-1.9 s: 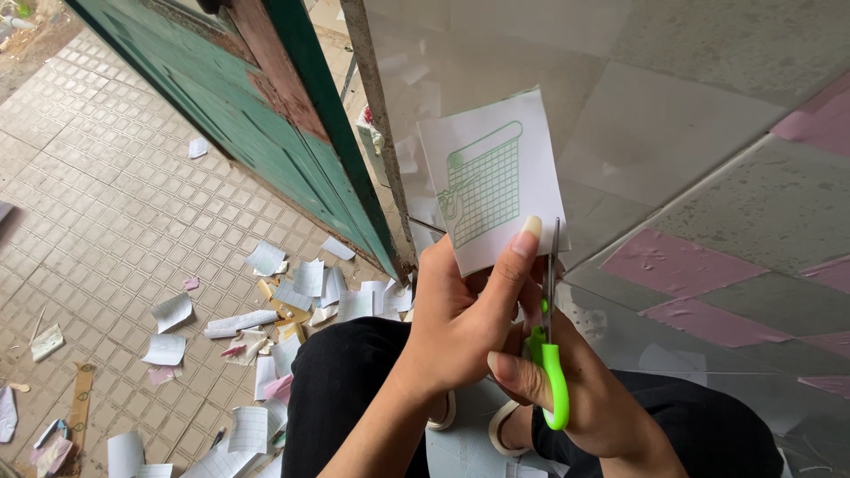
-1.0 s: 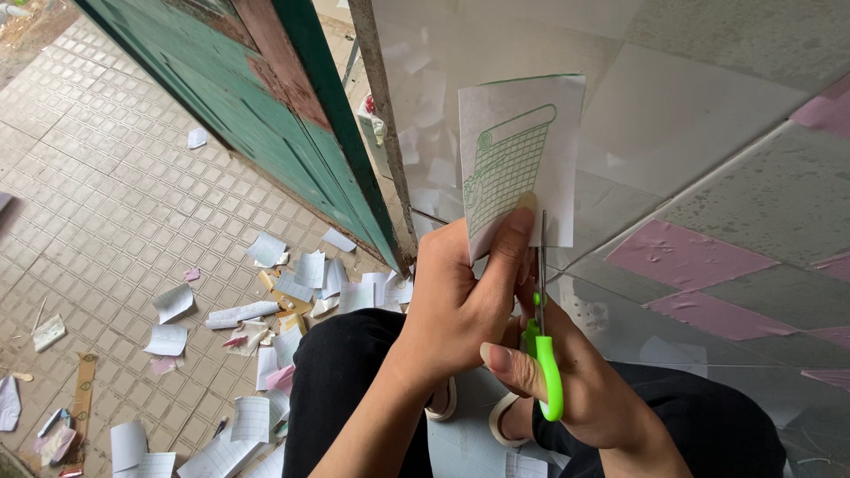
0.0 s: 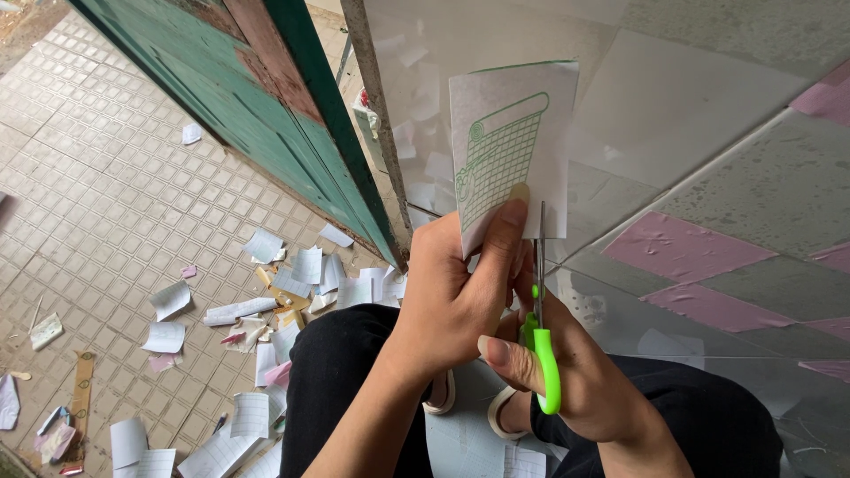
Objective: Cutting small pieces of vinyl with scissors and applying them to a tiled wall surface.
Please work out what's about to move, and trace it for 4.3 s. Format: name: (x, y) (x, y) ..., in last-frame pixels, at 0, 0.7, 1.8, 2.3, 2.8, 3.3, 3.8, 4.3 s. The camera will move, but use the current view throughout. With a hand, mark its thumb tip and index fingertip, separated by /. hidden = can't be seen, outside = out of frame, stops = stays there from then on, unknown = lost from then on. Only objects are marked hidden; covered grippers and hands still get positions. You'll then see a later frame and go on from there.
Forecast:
green-handled scissors: (541, 319) (538, 321) (540, 320) (541, 314) (546, 312) (550, 308) (552, 306) (563, 300)
vinyl piece with green-printed white backing: (511, 154) (505, 155) (505, 161) (509, 162) (516, 165) (521, 167) (526, 170) (538, 176)
left hand: (517, 205)/(514, 280) (510, 207)/(493, 277) (505, 196)/(492, 261) (511, 199)/(494, 265) (516, 202)/(496, 263) (520, 204)/(497, 264) (527, 207)/(510, 270) (539, 215)/(526, 276)
right hand: (486, 346)/(472, 299) (482, 352)/(495, 334) (484, 353)/(472, 326) (484, 342)/(467, 307) (489, 340)/(459, 288) (491, 332)/(467, 296) (495, 330)/(475, 304) (505, 320)/(493, 310)

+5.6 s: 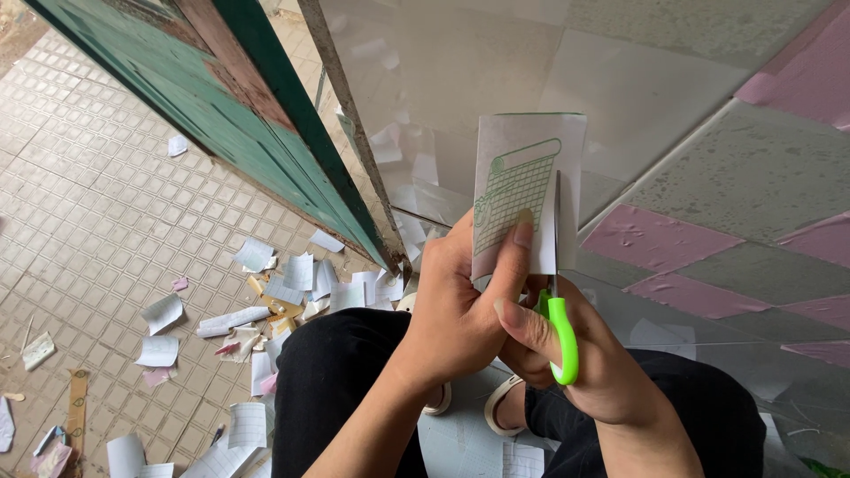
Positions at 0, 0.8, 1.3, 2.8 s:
green-handled scissors: (556, 289) (568, 286) (579, 281) (618, 268)
vinyl piece with green-printed white backing: (527, 194) (544, 202) (554, 208) (582, 222)
left hand: (524, 226)/(500, 278) (538, 237)/(505, 284) (547, 242)/(517, 287) (580, 260)/(537, 308)
right hand: (501, 310)/(523, 332) (512, 306)/(564, 349) (519, 297)/(533, 332) (561, 275)/(499, 250)

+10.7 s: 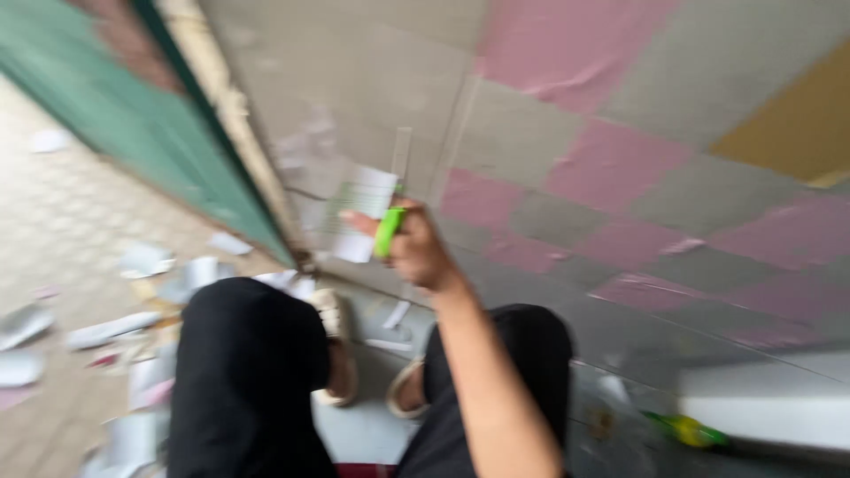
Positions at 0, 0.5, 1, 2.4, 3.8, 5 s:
green-handled scissors: (393, 206) (405, 211) (391, 209) (284, 234) (300, 314) (303, 317)
vinyl piece with green-printed white backing: (361, 212) (361, 219) (352, 211) (234, 114) (252, 111) (268, 119)
right hand: (349, 218)/(378, 244) (357, 221)/(387, 240) (345, 224)/(393, 247) (273, 241)/(281, 233) (308, 321)/(314, 313) (330, 324)/(322, 317)

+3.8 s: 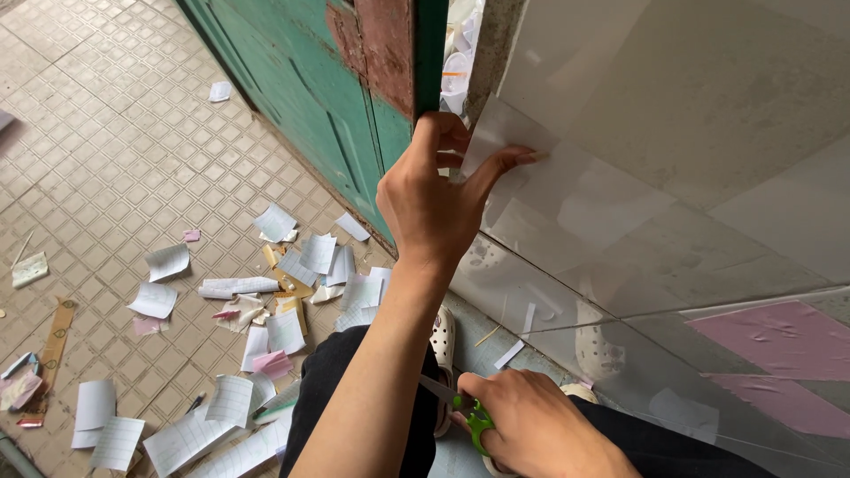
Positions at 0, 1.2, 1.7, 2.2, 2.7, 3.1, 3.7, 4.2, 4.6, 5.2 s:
green-handled scissors: (465, 408) (468, 412) (466, 413) (464, 410) (468, 410) (466, 411) (472, 407) (570, 319) (585, 284) (592, 271)
vinyl piece with green-printed white backing: (505, 149) (514, 157) (517, 155) (520, 157) (521, 158) (524, 157) (523, 154) (520, 156) (526, 159) (529, 157)
left hand: (528, 147)/(463, 138) (523, 160)/(503, 187) (536, 163)/(487, 195) (541, 165)/(490, 199) (524, 154)/(493, 196) (516, 136)/(507, 193) (515, 135)/(515, 183) (511, 135)/(507, 186) (517, 135)/(515, 188) (519, 139)/(518, 190)
right hand: (474, 422)/(483, 412) (505, 439)/(492, 422) (507, 440)/(490, 421) (504, 440)/(490, 419) (509, 438)/(493, 421) (508, 437)/(492, 417) (514, 438)/(496, 412) (547, 337)/(546, 302) (540, 287)/(560, 215) (540, 272)/(559, 206)

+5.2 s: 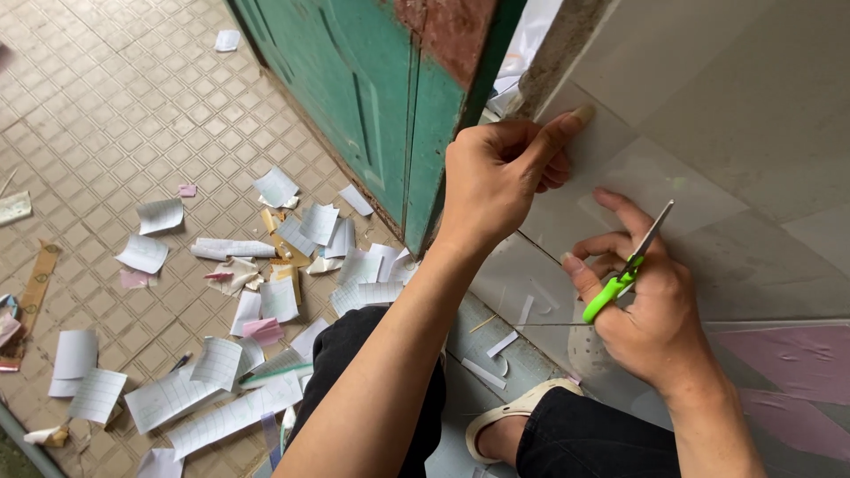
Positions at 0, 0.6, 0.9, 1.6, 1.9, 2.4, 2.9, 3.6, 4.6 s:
green-handled scissors: (624, 270) (610, 240) (614, 233) (639, 238) (631, 239) (641, 272) (724, 336) (831, 454) outside
vinyl piece with green-printed white backing: (584, 139) (580, 135) (586, 132) (588, 149) (588, 145) (596, 191) (642, 274) (627, 410) (724, 473)
left hand: (578, 118)/(564, 174) (576, 114)/(559, 178) (579, 109)/(566, 172) (608, 121)/(547, 117) (608, 144)/(568, 114) (583, 174)/(556, 186) (606, 268)/(615, 299) (642, 388)/(630, 344) (722, 427)/(783, 436)
right hand: (568, 264)/(597, 198) (565, 237)/(600, 154) (571, 233)/(615, 146) (594, 232)/(640, 143) (590, 234)/(625, 171) (606, 267)/(647, 182) (647, 322)/(659, 294) (725, 434)/(708, 393) (746, 419)/(722, 424)

